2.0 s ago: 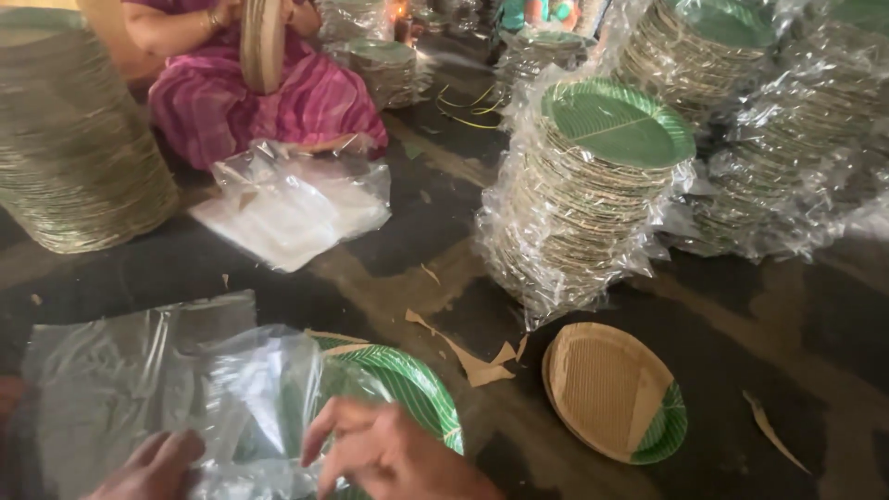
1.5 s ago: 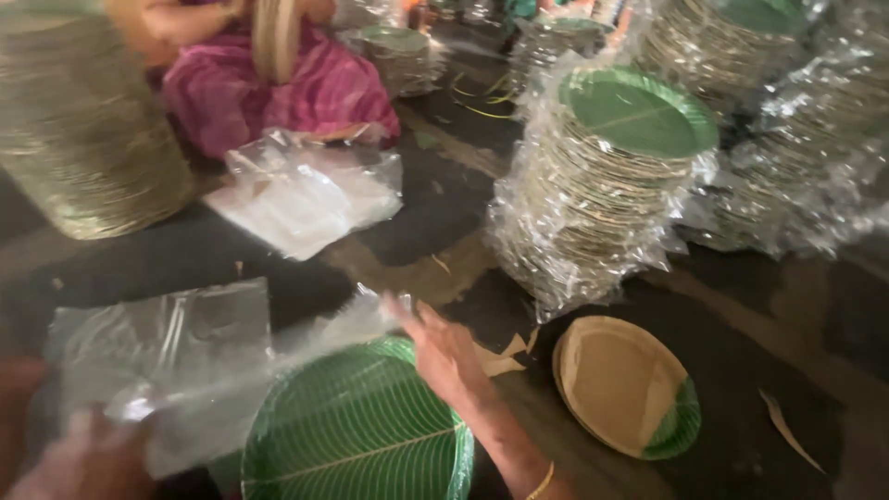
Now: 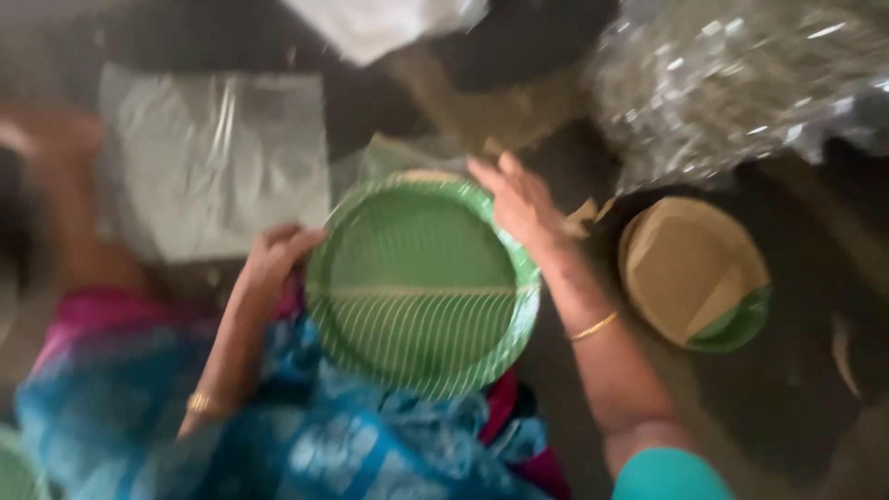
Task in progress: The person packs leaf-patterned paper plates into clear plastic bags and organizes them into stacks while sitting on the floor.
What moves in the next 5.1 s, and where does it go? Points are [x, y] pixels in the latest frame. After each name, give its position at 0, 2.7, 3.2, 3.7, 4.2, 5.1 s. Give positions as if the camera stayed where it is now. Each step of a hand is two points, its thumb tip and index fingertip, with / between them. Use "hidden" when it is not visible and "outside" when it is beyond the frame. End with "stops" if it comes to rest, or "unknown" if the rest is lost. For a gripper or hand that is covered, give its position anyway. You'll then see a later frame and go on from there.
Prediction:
stack of green leaf-patterned plates: [421, 286] outside hidden hidden hidden hidden
clear plastic bag: [414, 257] outside hidden hidden hidden hidden
green leaf-patterned plate: hidden hidden outside outside [239, 244] [316, 264]
right hand: [503, 194]/[473, 160] outside [399, 265]/[363, 254] [371, 288]/[349, 280] [284, 240]/[216, 169] [469, 193]/[453, 167]

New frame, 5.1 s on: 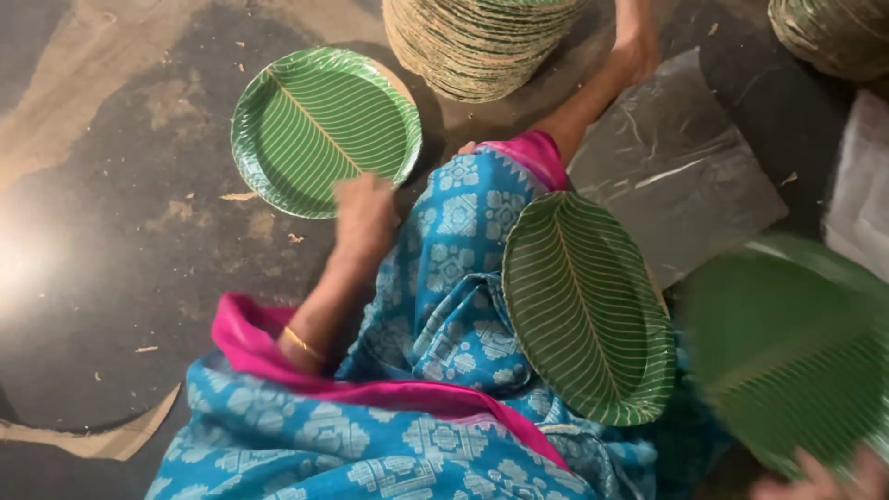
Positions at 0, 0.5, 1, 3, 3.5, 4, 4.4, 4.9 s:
stack of green leaf-patterned plates: [326, 132] [409, 60] [635, 343] hidden hidden [609, 337] [615, 337] [695, 335]
green leaf-patterned plate: [586, 308] [563, 297] hidden hidden hidden hidden hidden hidden
green leaf-patterned plate: hidden hidden outside outside outside outside [589, 114] [657, 311]
left hand: [387, 210]/[391, 196] [344, 134]/[351, 137] [554, 408]/[564, 402] outside outside [469, 28]/[477, 23] [412, 36]/[420, 22] [605, 463]/[627, 452]
right hand: [763, 458]/[781, 428] [623, 386]/[636, 332] [692, 406]/[691, 377] unknown

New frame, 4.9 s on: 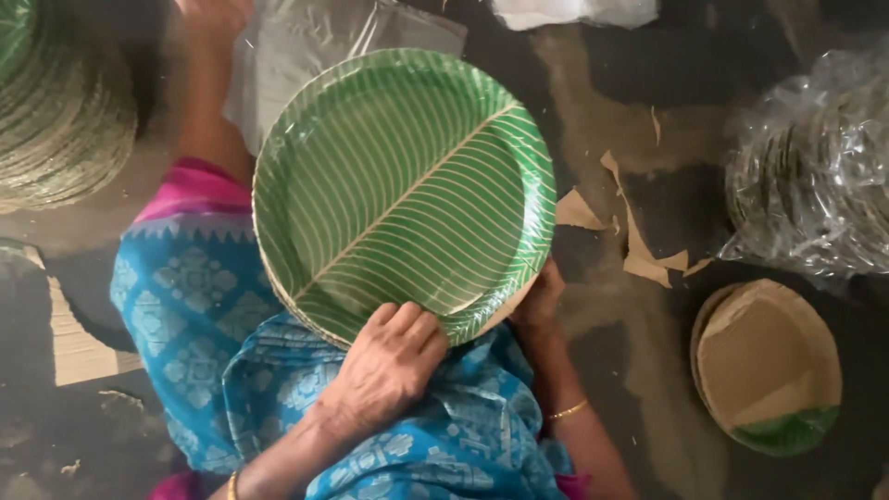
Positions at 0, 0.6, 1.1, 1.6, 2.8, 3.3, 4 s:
stack of green leaf-patterned plates: [406, 206] [398, 206] [343, 233] [341, 223] stops
green leaf-patterned plate: [404, 194] [375, 183] hidden hidden hidden hidden hidden
left hand: [435, 363]/[442, 340] [417, 347]/[403, 325] [354, 311]/[356, 282] [348, 314]/[352, 272] [177, 318]/[150, 257] [355, 325]/[342, 270] [314, 326]/[278, 258]
right hand: [543, 257]/[519, 241] [506, 192]/[468, 176] [383, 240]/[389, 182] [383, 231]/[389, 175] [378, 265]/[385, 173] [372, 266]/[386, 177] [374, 271]/[385, 186]

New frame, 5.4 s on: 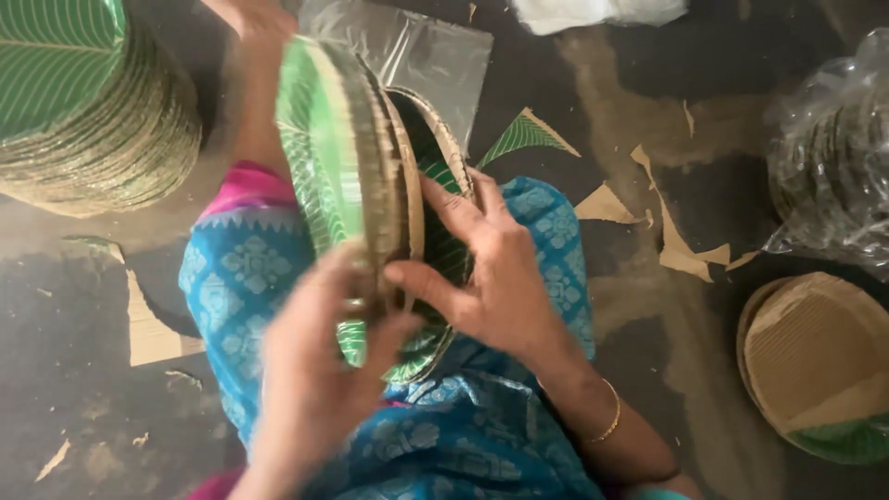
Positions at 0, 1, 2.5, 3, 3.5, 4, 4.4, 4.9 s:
stack of green leaf-patterned plates: [382, 208] [563, 234] [545, 246] [540, 246] [542, 253] [552, 247] stops
clear plastic bag: hidden hidden [391, 107] [389, 111] [415, 95] [500, 181] [508, 216] [507, 222]
left hand: [387, 314]/[346, 240] [441, 230]/[462, 210] [430, 171]/[425, 165] [438, 177]/[426, 165] [389, 123]/[392, 125] [517, 283]/[521, 267] [530, 320]/[524, 308] [530, 303]/[522, 285]
right hand: [391, 278]/[419, 172] [656, 258]/[651, 222] [473, 261]/[507, 198] [471, 258]/[505, 199] [472, 259]/[506, 198] [585, 233]/[542, 216] [567, 259]/[560, 251] [547, 257]/[551, 259]

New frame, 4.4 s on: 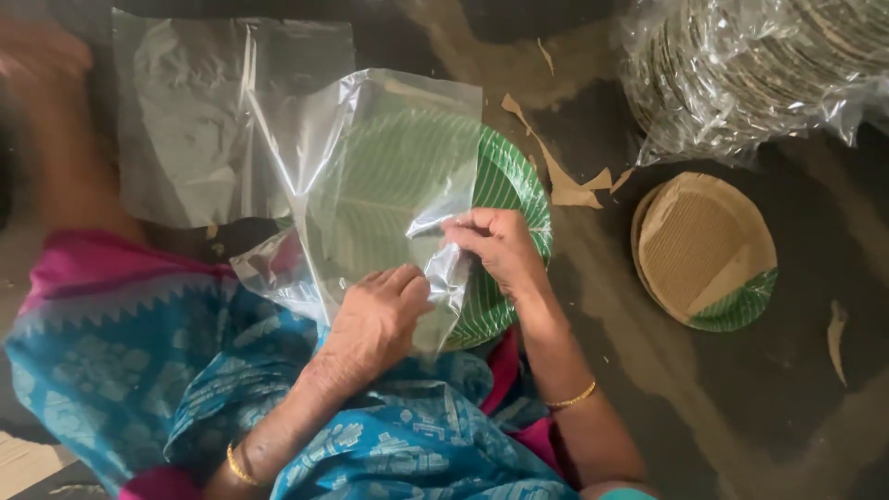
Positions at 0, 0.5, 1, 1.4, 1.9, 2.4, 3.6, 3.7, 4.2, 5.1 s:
clear plastic bag: [375, 208] [374, 216] [383, 211] [381, 215] [432, 172] [418, 206] [404, 215] [404, 218] [401, 217] [410, 228]
clear plastic bag: hidden hidden hidden [191, 207] [159, 154] [125, 193] stops
left hand: [428, 310]/[417, 300] [419, 295]/[405, 279] [414, 276]/[399, 265] [120, 217]/[116, 227] [136, 196]/[131, 183] [428, 303]/[427, 277] [427, 318]/[430, 283] [427, 320]/[430, 284] [425, 319]/[429, 288] [266, 237]/[254, 206]
right hand: [451, 232]/[444, 226] [431, 237]/[436, 237] [412, 252]/[409, 254] [492, 219]/[499, 230] [500, 218]/[500, 219] [497, 203]/[476, 196] [492, 214]/[485, 213] [481, 217]/[484, 222] [486, 215]/[490, 222] [545, 209]/[541, 211]

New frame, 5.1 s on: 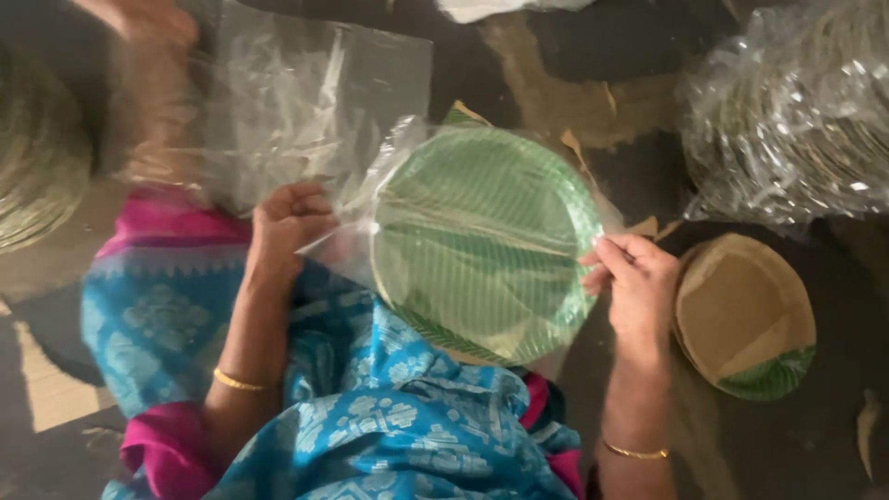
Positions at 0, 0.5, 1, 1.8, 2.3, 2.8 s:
clear plastic bag: [465, 236] [451, 215] [438, 215] [463, 217] [469, 212] [421, 243]
left hand: [325, 220]/[320, 188] [475, 282]/[485, 252] [459, 308]/[468, 286] [375, 197]/[381, 199] [507, 251]/[499, 222] [399, 286]/[464, 251]
right hand: [604, 241]/[599, 243] [543, 241]/[547, 248] [545, 216]/[548, 219] [514, 261]/[520, 269] [546, 257]/[580, 194] [532, 227]/[514, 220]

